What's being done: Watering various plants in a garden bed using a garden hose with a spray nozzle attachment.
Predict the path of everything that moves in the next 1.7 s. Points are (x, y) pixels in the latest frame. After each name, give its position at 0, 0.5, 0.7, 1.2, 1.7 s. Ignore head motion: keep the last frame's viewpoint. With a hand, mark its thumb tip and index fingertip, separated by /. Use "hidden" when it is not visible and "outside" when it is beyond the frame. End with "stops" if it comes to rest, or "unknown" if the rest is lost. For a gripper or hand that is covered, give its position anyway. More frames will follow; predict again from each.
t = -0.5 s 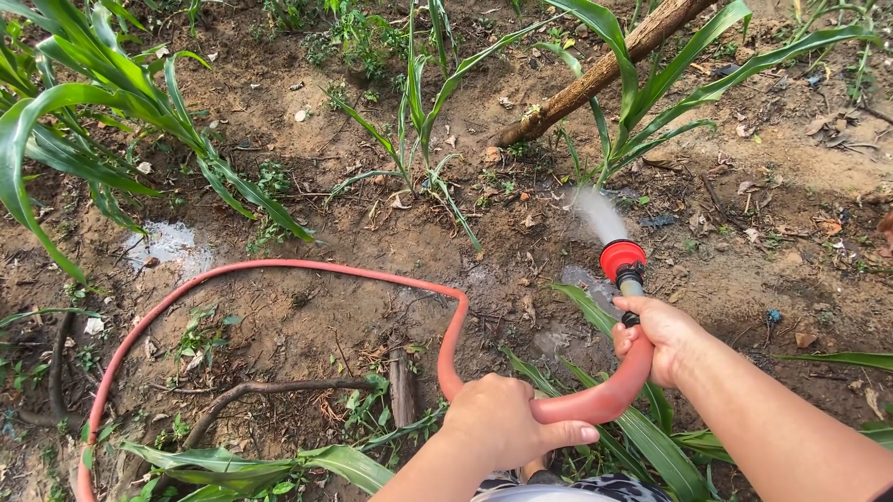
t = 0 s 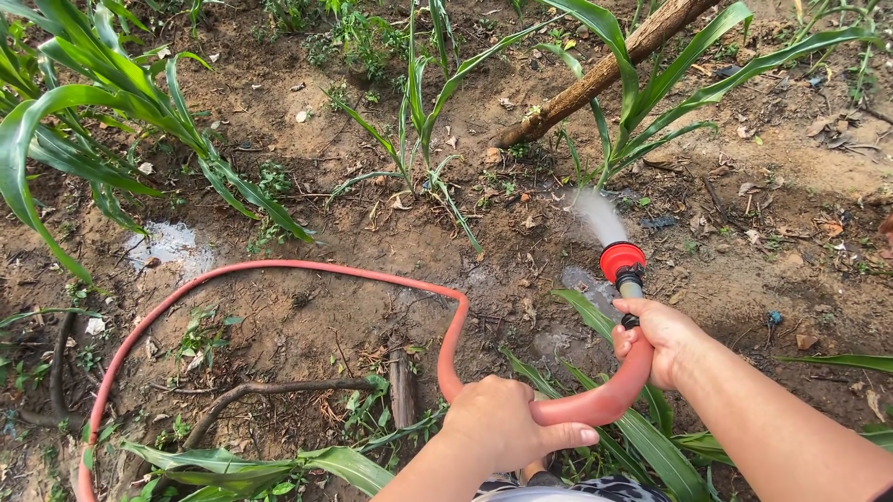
red garden hose with spray nozzle: (603, 404) (607, 409) (613, 413) (591, 413) (527, 425)
left hand: (598, 434)/(528, 452) (605, 439)/(532, 448) (608, 444)/(535, 443) (586, 450)/(516, 449) (526, 466)/(471, 500)
right hand: (615, 304)/(624, 317) (618, 309)/(628, 321) (621, 312)/(631, 324) (584, 299)/(594, 310) (483, 309)/(488, 299)

